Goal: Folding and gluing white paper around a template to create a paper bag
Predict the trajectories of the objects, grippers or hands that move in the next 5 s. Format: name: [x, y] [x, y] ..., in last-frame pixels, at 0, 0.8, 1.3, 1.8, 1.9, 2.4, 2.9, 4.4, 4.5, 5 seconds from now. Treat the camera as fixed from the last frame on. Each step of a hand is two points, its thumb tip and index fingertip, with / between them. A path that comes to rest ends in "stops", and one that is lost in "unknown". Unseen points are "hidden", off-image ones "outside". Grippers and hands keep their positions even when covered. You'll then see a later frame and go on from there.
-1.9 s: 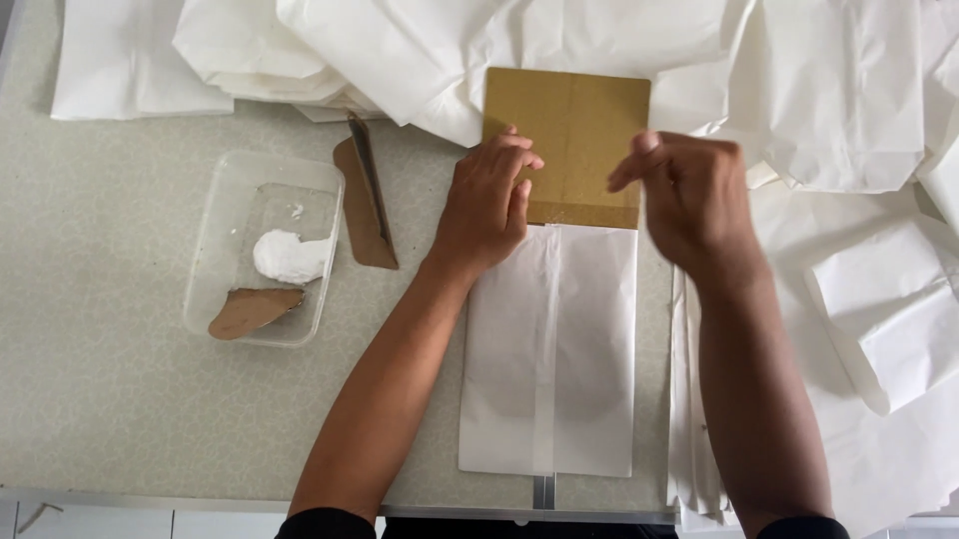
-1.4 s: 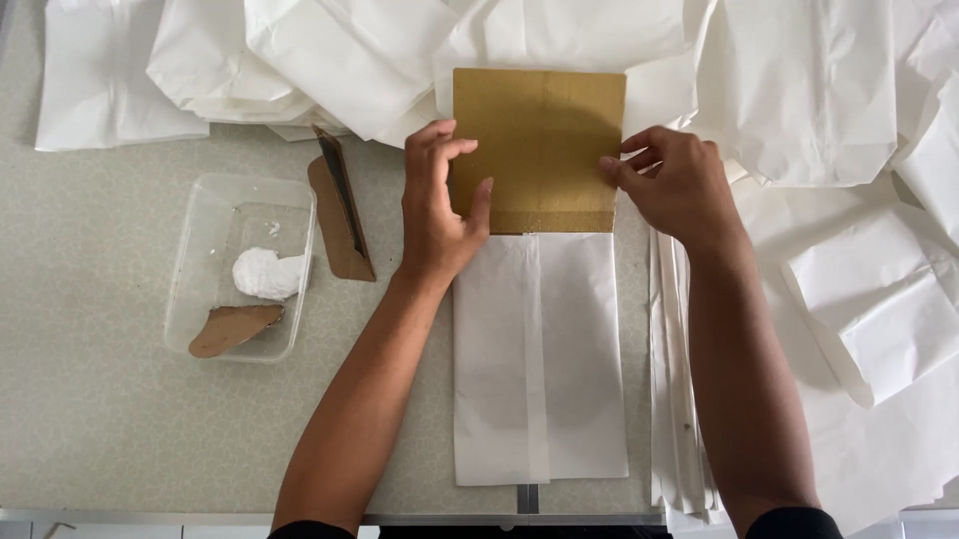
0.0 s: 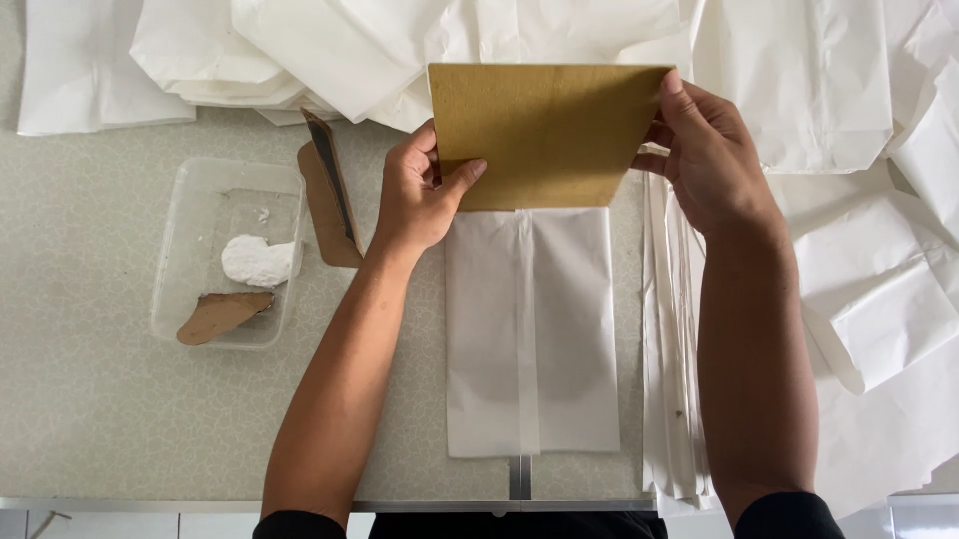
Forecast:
golden-brown cardboard template: [539, 136] [551, 140] [544, 140] [415, 69] [365, 89] [325, 457] [556, 475] [548, 453] stops
white paper sleeve (bag in progress): [530, 331] [539, 349] [534, 370] [547, 298] [547, 291] [560, 228] [552, 262] [547, 283] stops
left hand: [485, 163]/[477, 132] [481, 158]/[463, 140] [471, 138]/[439, 88] [231, 156]/[294, 83] [248, 156]/[314, 88] [379, 181]/[454, 171] [425, 219]/[501, 212] [626, 336]/[613, 322] [611, 318]/[612, 298] [618, 269]/[619, 235]
right hand: [674, 75]/[625, 104] [583, 165]/[620, 147] [598, 162]/[611, 141] [581, 112]/[590, 107] [576, 81]/[578, 100] [298, 336]/[378, 314] [445, 479]/[462, 427] [571, 188]/[566, 152] [590, 170]/[584, 143] [602, 156]/[602, 132]

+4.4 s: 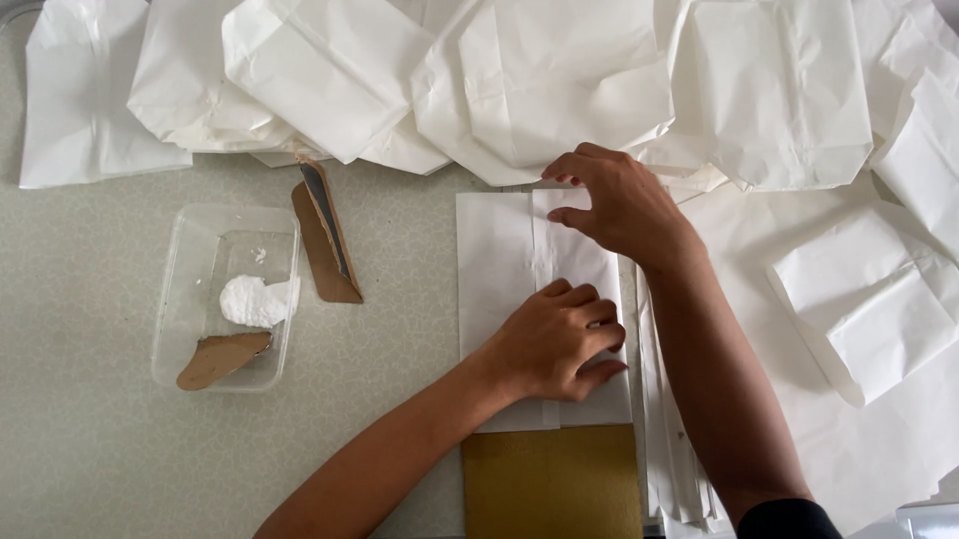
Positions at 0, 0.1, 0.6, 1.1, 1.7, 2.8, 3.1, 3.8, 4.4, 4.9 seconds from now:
left hand: [620, 362]/[607, 349] [605, 344]/[605, 323] [610, 294]/[610, 260] [606, 283]/[615, 224] [608, 357]/[603, 356] [548, 323]/[482, 234] [559, 331]/[482, 229] [547, 305]/[502, 267] [570, 387]/[599, 343] [531, 316]/[500, 272]
right hand: [559, 218]/[552, 182] [576, 200]/[569, 174] [588, 185]/[586, 161] [590, 170]/[587, 153] [542, 217]/[543, 186] [535, 210]/[535, 187] [530, 209]/[538, 196] [535, 239]/[545, 214] [542, 230]/[541, 211] [542, 234]/[535, 206]

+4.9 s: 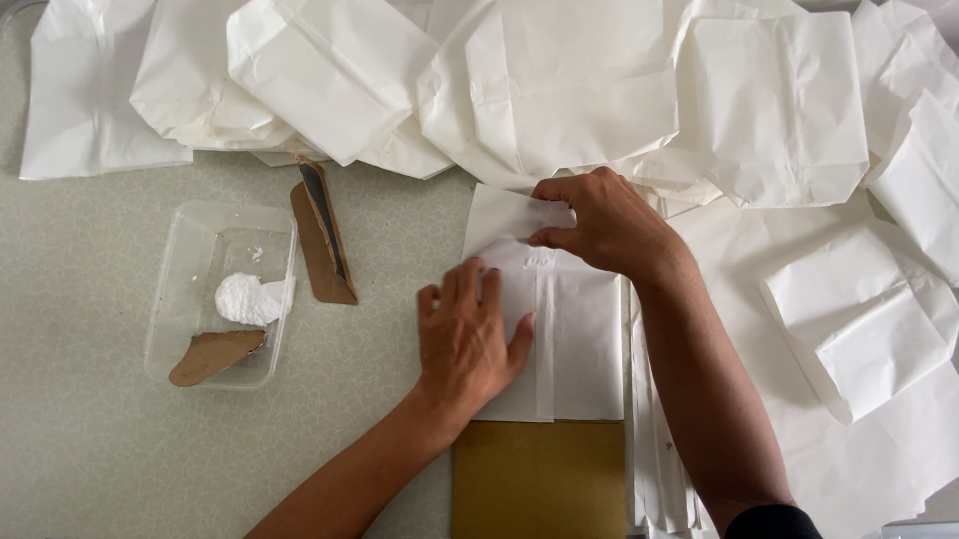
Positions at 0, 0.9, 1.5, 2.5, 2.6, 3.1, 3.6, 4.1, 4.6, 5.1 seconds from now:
left hand: [525, 320]/[495, 276] [613, 340]/[624, 297] [569, 347]/[546, 300] [515, 300]/[490, 249] [512, 302]/[490, 255] [515, 304]/[498, 259] [517, 311]/[498, 274] [521, 313]/[498, 277] [520, 312]/[504, 270] [503, 294]/[506, 281]
right hand: [538, 240]/[531, 211] [536, 230]/[531, 204] [538, 225]/[535, 219] [532, 306]/[512, 259] [530, 306]/[512, 243] [562, 255]/[560, 247] [530, 229]/[518, 204] [509, 245]/[499, 245] [530, 242]/[527, 254] [589, 255]/[588, 230]

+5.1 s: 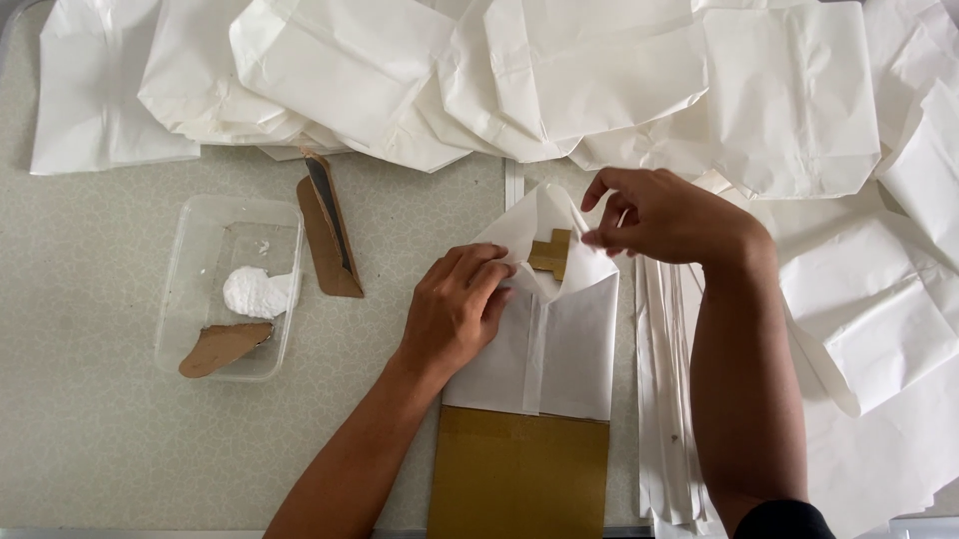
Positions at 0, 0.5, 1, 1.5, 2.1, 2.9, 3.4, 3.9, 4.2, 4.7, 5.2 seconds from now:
left hand: [507, 287]/[510, 274] [498, 284]/[507, 278] [502, 273]/[509, 265] [500, 275]/[506, 270] [507, 276]/[504, 273] [513, 287]/[517, 275] [534, 321]/[532, 290] [548, 319]/[535, 298] [556, 325]/[545, 306] [542, 306]/[542, 313] [560, 363]/[545, 340]
right hand: [593, 247]/[592, 223] [577, 297]/[564, 257] [523, 297]/[538, 269] [501, 280]/[507, 235] [521, 270]/[515, 251] [590, 248]/[581, 227] [568, 283]/[568, 238] stops

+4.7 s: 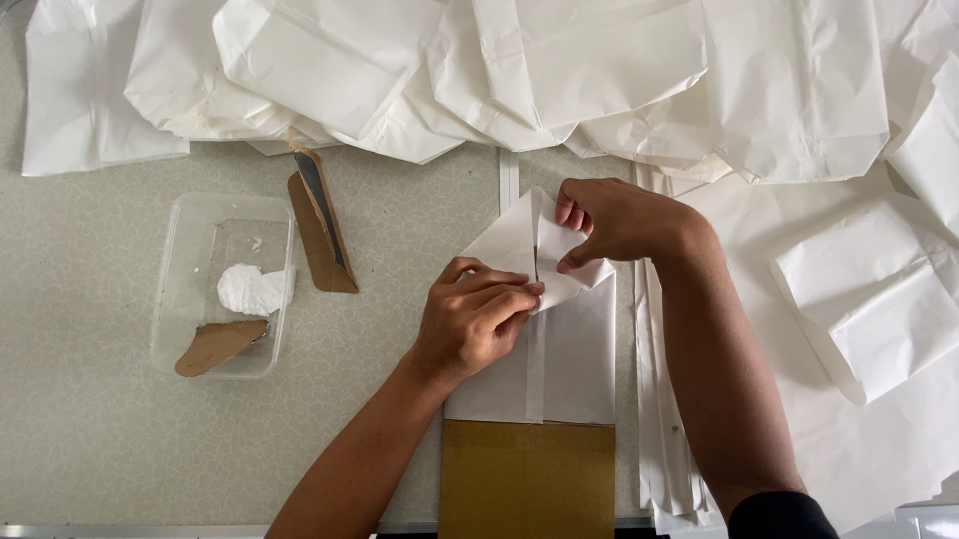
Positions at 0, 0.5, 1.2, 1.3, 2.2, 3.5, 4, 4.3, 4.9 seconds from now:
small brown cardboard glue spreader: [219, 344] [219, 344] [219, 344] [219, 344] [219, 344] [219, 344] [219, 344] [210, 317] [207, 318]
left hand: [538, 297]/[538, 305] [555, 355]/[541, 332] [524, 316]/[531, 297] [527, 321]/[531, 292] [512, 305]/[523, 275] [543, 312]/[542, 249] [541, 314]/[554, 238] stops
right hand: [565, 274]/[567, 224] [563, 270]/[567, 221] [559, 272]/[566, 217] [558, 272]/[566, 217] [539, 352]/[523, 325] [558, 338]/[551, 270] [246, 386]/[238, 346] [231, 343]/[248, 354] [210, 357]/[208, 343]

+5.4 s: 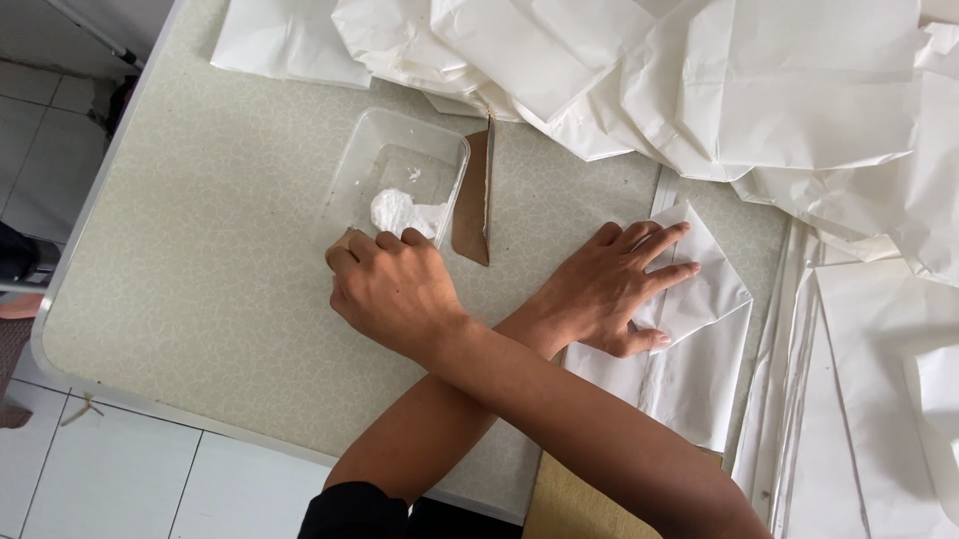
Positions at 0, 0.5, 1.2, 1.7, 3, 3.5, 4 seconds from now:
small brown cardboard glue spreader: [343, 243] [347, 224] [425, 191] [638, 175] [663, 339] [663, 369] [657, 370]
left hand: [658, 340]/[690, 274] [659, 339]/[685, 274] [657, 340]/[688, 275] [662, 340]/[681, 270] [637, 291]/[661, 270] stops
right hand: [344, 276]/[357, 277] [358, 229]/[367, 232] [438, 172]/[430, 150] [711, 196]/[686, 187] [678, 332]/[683, 340] [677, 366]/[691, 371] [667, 370]/[688, 374]

